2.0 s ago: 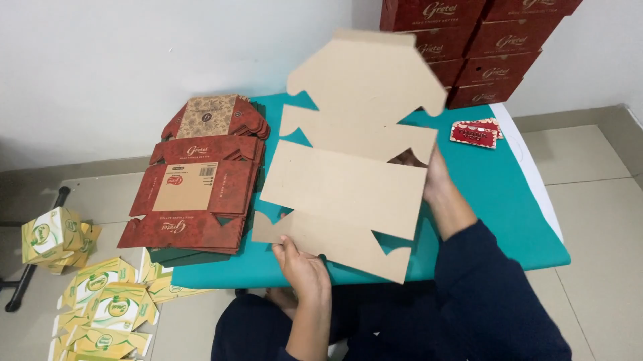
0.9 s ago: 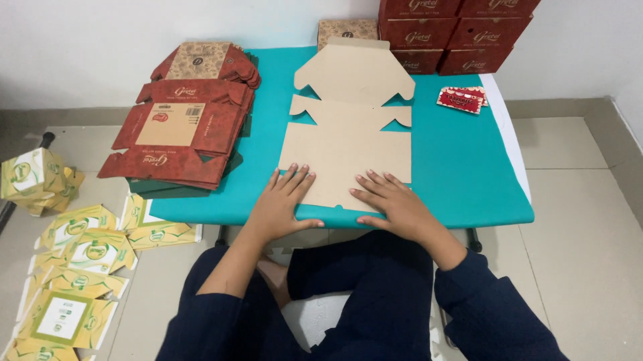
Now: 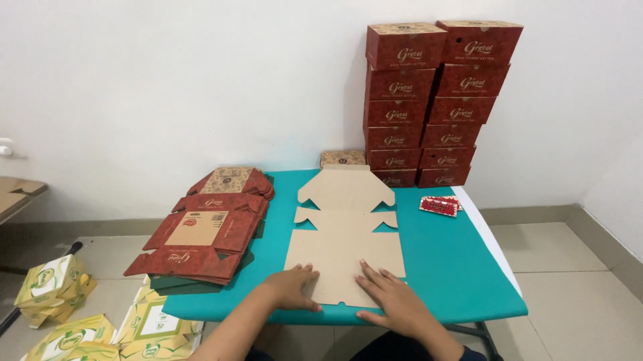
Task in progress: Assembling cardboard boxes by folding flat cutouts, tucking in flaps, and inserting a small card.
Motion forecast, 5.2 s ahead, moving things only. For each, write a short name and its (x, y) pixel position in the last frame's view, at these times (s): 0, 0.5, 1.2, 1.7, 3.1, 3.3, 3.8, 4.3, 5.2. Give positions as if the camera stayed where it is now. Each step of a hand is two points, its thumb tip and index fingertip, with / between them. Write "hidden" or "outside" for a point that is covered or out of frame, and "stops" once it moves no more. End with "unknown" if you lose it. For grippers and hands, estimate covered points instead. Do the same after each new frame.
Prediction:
red and tan cardboard box cutout: (346, 232) (346, 238) (334, 234) (331, 232) (330, 237) (330, 241) (329, 234) (336, 238) (337, 241)
left hand: (316, 311)/(316, 273) (302, 313)/(308, 286) (290, 284)/(291, 285) (327, 295)/(319, 265) (308, 303)/(304, 274) (304, 299)/(306, 281) (311, 270)/(312, 251) (335, 289)/(325, 264) (335, 292)/(326, 268)
right hand: (354, 312)/(355, 276) (358, 322)/(360, 296) (360, 277)/(362, 271) (350, 267)/(350, 255) (348, 292)/(346, 275) (352, 294)/(348, 277) (350, 227)/(350, 224) (336, 272)/(345, 249) (342, 286)/(351, 263)

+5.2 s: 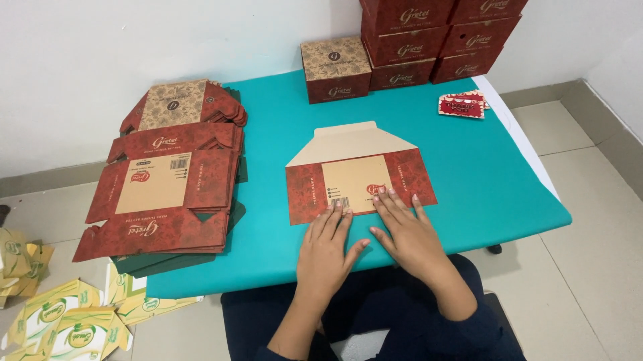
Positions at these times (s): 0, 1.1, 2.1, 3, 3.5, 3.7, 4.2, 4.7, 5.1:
red and tan cardboard box cutout: (357, 176) (366, 195) (359, 178) (361, 182) (361, 184) (360, 185) (360, 179) (414, 139) (392, 195)
left hand: (368, 241)/(348, 212) (330, 228)/(312, 189) (347, 238)/(334, 205) (377, 285)/(351, 221) (376, 285)/(349, 224) (376, 285)/(349, 222) (376, 287)/(352, 224) (377, 278)/(346, 224) (303, 261)/(312, 233)
right hand: (372, 229)/(376, 199) (387, 181)/(378, 176) (342, 237)/(338, 205) (387, 244)/(401, 219) (409, 240)/(410, 217) (417, 213)/(423, 196) (415, 164)/(427, 145) (481, 154)/(487, 127) (371, 262)/(355, 240)

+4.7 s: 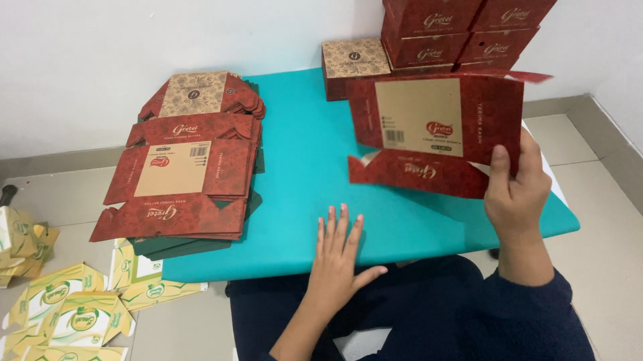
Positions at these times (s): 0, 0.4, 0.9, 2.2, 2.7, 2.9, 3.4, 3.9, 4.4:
red and tan cardboard box cutout: (434, 132) (406, 188) (401, 190) (393, 185) stops
left hand: (387, 269)/(360, 214) (316, 249)/(327, 221) (314, 255)/(321, 236) (314, 240)/(312, 222) (325, 253)/(312, 226) (328, 253)/(315, 225) (330, 253)/(324, 224) (334, 253)/(330, 219) (344, 252)/(333, 224)
right hand: (500, 148)/(507, 123) (383, 252)/(367, 231) (369, 273)/(358, 242) (328, 254)/(320, 230) (325, 249)/(326, 232) (325, 246)/(327, 232) (359, 274)/(343, 237) (373, 201)/(372, 183) (348, 244)/(345, 217)

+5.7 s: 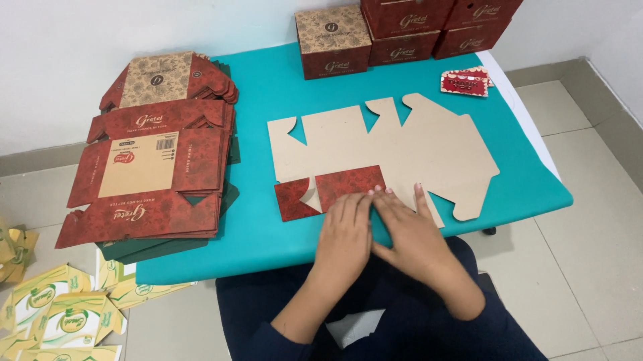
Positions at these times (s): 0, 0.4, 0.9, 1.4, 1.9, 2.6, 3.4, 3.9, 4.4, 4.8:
red and tan cardboard box cutout: (379, 160) (377, 160) (385, 155) (384, 153) (385, 154) (385, 150) (383, 151) (382, 153) (364, 167) (358, 175)
left hand: (372, 221)/(372, 192) (408, 231)/(394, 195) (420, 240)/(394, 197) (419, 253)/(392, 197) (415, 218)/(394, 194) (441, 242)/(433, 216) (475, 242)/(450, 184) (474, 240)/(450, 185) (431, 258)/(423, 208) (405, 262)/(403, 226)
right hand: (366, 241)/(374, 195) (438, 226)/(429, 199) (420, 189)/(413, 181) (424, 211)/(410, 191) (429, 218)/(415, 191) (485, 199)/(478, 181) (459, 189)/(451, 181) (487, 179)/(482, 174) (474, 233)/(460, 212) (468, 236)/(455, 223)

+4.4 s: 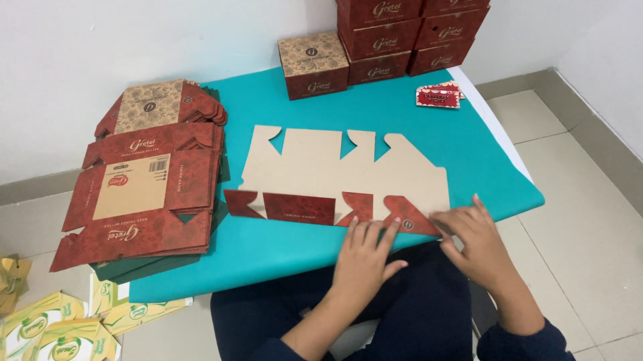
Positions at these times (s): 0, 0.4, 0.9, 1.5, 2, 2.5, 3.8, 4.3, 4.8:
red and tan cardboard box cutout: (341, 180) (335, 188) (361, 180) (343, 173) (345, 171) (347, 173) (364, 200) (368, 186) (365, 186)
left hand: (407, 265)/(395, 216) (381, 270)/(377, 235) (343, 262)/(337, 231) (323, 270)/(321, 264) (325, 262)/(321, 263) (326, 261)/(320, 267) (260, 257)/(261, 241) (286, 243)/(280, 229) (290, 265)/(281, 236)
right hand: (447, 238)/(433, 219) (442, 242)/(429, 230) (381, 279)/(380, 272) (342, 267)/(340, 258) (338, 270)/(333, 257) (374, 256)/(371, 245) (369, 286)/(361, 267) (316, 227)/(311, 207) (293, 271)/(290, 242)

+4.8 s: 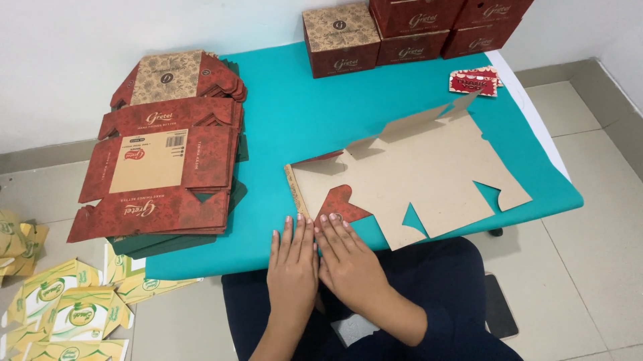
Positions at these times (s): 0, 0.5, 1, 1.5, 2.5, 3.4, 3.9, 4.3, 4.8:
red and tan cardboard box cutout: (400, 173) (402, 174) (402, 175) (412, 177) (404, 185) (391, 183) (384, 175) (381, 176) (377, 174)
left hand: (317, 251)/(309, 221) (342, 264)/(310, 223) (341, 265)/(310, 224) (337, 266)/(317, 224) (319, 267)/(304, 232) (324, 267)/(295, 226) (360, 254)/(334, 208) (366, 251)/(343, 209) (370, 266)/(344, 209)
right hand: (320, 257)/(319, 227) (355, 245)/(360, 218) (336, 259)/(332, 228) (340, 242)/(342, 225) (319, 231)/(331, 230) (394, 257)/(384, 223) (371, 206)/(373, 191) (364, 200)/(369, 173) (360, 222)/(360, 212)

